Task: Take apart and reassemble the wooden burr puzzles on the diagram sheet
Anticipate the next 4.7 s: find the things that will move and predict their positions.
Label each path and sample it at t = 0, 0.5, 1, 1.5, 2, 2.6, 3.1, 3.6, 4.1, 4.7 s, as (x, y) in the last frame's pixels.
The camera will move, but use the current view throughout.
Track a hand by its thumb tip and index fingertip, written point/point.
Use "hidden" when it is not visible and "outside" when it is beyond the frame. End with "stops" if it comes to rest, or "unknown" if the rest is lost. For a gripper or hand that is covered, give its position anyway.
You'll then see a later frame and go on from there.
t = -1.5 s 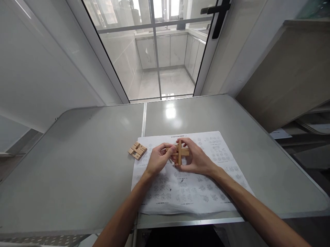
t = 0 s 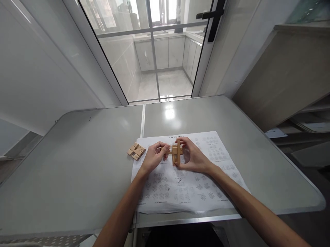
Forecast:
flat wooden plank with closed slot: (178, 152) (178, 152) (179, 152) (179, 152) (180, 152) (190, 143) (187, 148) (181, 153) (180, 155) (162, 172)
flat wooden plank with C-shaped notch: (175, 159) (175, 159) (175, 159) (175, 159) (175, 159) (175, 159) (175, 159) (174, 154) (174, 162) (161, 184)
flat wooden plank with C-shaped notch: (173, 151) (172, 151) (172, 151) (172, 151) (171, 151) (169, 149) (168, 162) (168, 157) (163, 170) (158, 187)
left hand: (171, 145)/(169, 150) (171, 144)/(169, 149) (171, 145)/(169, 150) (171, 145)/(169, 149) (171, 145)/(169, 149) (167, 142)/(166, 148) (169, 150)/(170, 147) (175, 153)/(174, 147) (182, 169)/(184, 156) (168, 179)/(162, 173)
right hand: (178, 163)/(176, 142) (176, 164)/(178, 144) (179, 164)/(176, 143) (179, 164)/(177, 143) (178, 164)/(177, 143) (185, 153)/(188, 133) (189, 159)/(180, 136) (189, 159)/(178, 139) (189, 145)/(184, 139) (189, 146)/(184, 143)

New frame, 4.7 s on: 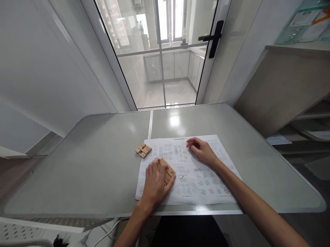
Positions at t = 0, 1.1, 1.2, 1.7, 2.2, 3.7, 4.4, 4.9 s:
flat wooden plank with closed slot: (168, 167) (141, 162) (141, 162) (140, 161) (140, 160) hidden hidden (140, 160)
flat wooden plank with C-shaped notch: (167, 176) (139, 174) (139, 174) (139, 173) (139, 167) (141, 158) stops
flat wooden plank with C-shaped notch: (163, 182) (131, 181) (131, 181) (131, 180) (137, 174) (136, 168) stops
light notched wooden bar: (141, 153) (141, 153) (141, 153) (141, 153) (141, 153) (140, 153) (144, 152) (179, 175)
light notched wooden bar: (146, 148) (146, 148) (146, 148) (146, 148) (146, 148) (146, 147) (149, 145) (187, 169)
light notched wooden bar: (144, 150) (144, 150) (144, 150) (144, 150) (144, 150) (143, 150) (147, 148) (183, 171)
left hand: (172, 175)/(168, 169) (136, 166)/(134, 164) (137, 167)/(134, 164) (136, 167)/(135, 165) (133, 167)/(133, 164) (149, 153)/(139, 145) (152, 148)/(145, 140) (187, 178)/(186, 160)
right hand: (192, 146)/(188, 143) (213, 175)/(208, 176) (212, 177)/(208, 179) (212, 177)/(208, 178) (212, 176)/(208, 178) (210, 176)/(207, 180) (210, 175)/(207, 179) (208, 175)/(205, 178)

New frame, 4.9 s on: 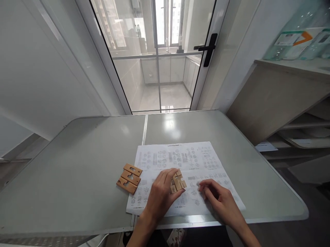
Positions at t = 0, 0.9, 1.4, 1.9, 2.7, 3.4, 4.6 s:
light notched wooden bar: (173, 185) (170, 186) (170, 186) (167, 192) (169, 199) (163, 181) (165, 185)
light notched wooden bar: (181, 180) (181, 182) (182, 182) (171, 198) (174, 204) (183, 179) (182, 184)
left hand: (181, 189)/(180, 171) (171, 196)/(167, 175) (171, 196)/(167, 175) (171, 199)/(166, 175) (180, 215)/(178, 196) (161, 185)/(165, 173) (161, 183)/(164, 173)
right hand: (202, 186)/(199, 188) (185, 192)/(181, 186) (184, 191)/(182, 186) (175, 208)/(173, 202) (174, 205)/(173, 203) (189, 184)/(183, 177) (184, 187)/(181, 180)

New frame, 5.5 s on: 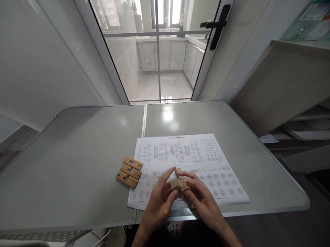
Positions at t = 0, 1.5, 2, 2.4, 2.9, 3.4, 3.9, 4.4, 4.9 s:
light notched wooden bar: (169, 188) (166, 180) (174, 184) (177, 185) (177, 186) (178, 187) (179, 189) (180, 193) (179, 196)
left hand: (178, 190)/(175, 167) (171, 185)/(163, 165) (181, 193)/(171, 167) (182, 196)/(175, 167) (183, 197)/(178, 175) (184, 199)/(180, 176) (184, 200)/(181, 178) (177, 187)/(180, 179) (176, 187)/(179, 183)
right hand: (185, 190)/(178, 183) (186, 184)/(180, 183) (185, 187)/(179, 183) (185, 188)/(178, 184) (185, 190)/(179, 185) (185, 188)/(179, 184) (185, 188)/(180, 184) (185, 182)/(182, 187) (184, 185)/(184, 190)

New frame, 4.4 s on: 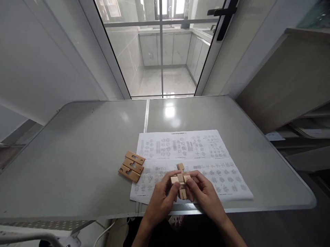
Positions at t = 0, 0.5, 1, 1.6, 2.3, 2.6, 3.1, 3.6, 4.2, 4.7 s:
light notched wooden bar: (182, 188) (181, 190) (181, 193) (184, 195) (184, 196) (185, 192) (164, 173) (167, 175) (170, 176) (175, 178)
light notched wooden bar: (180, 180) (179, 180) (181, 184) (182, 184) (182, 185) (181, 183) (163, 170) (165, 169) (167, 171) (172, 172)
light notched wooden bar: (181, 168) (181, 168) (181, 168) (181, 168) (181, 168) (181, 168) (181, 168) (182, 177) stops
left hand: (179, 182)/(182, 174) (178, 182)/(181, 178) (178, 180)/(180, 181) (180, 180)/(184, 178) (182, 182)/(185, 183) (194, 206)/(187, 179) (173, 178)/(164, 164) (177, 181)/(166, 163) (180, 182)/(169, 164) (185, 187)/(174, 165)
right hand: (187, 177)/(184, 182) (186, 180)/(186, 185) (185, 181)/(187, 189) (186, 178)/(185, 181) (186, 178)/(185, 182) (187, 175)/(185, 180) (190, 174)/(188, 176) (183, 177)/(183, 173) (186, 178)/(185, 171) (187, 179)/(185, 171)

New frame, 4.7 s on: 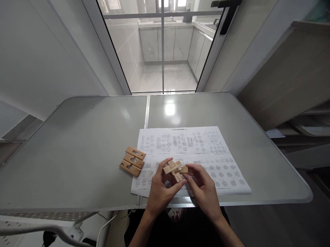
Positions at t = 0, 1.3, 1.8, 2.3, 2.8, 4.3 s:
light notched wooden bar: (175, 172) (181, 176) (183, 179) (183, 180) (183, 183) (182, 177)
light notched wooden bar: (172, 167) (176, 173) (177, 175) stops
light notched wooden bar: (184, 169) (184, 174) (184, 175) (183, 177) (181, 177) (180, 172)
left hand: (185, 181)/(174, 160) (187, 185)/(181, 164) (187, 187)/(184, 166) (190, 190)/(182, 165) (192, 195)/(184, 168) (182, 183)/(175, 161)
right hand: (186, 174)/(185, 166) (188, 178)/(183, 171) (187, 182)/(181, 175) (192, 174)/(186, 166) (188, 176)/(185, 173) (187, 168)/(187, 176)

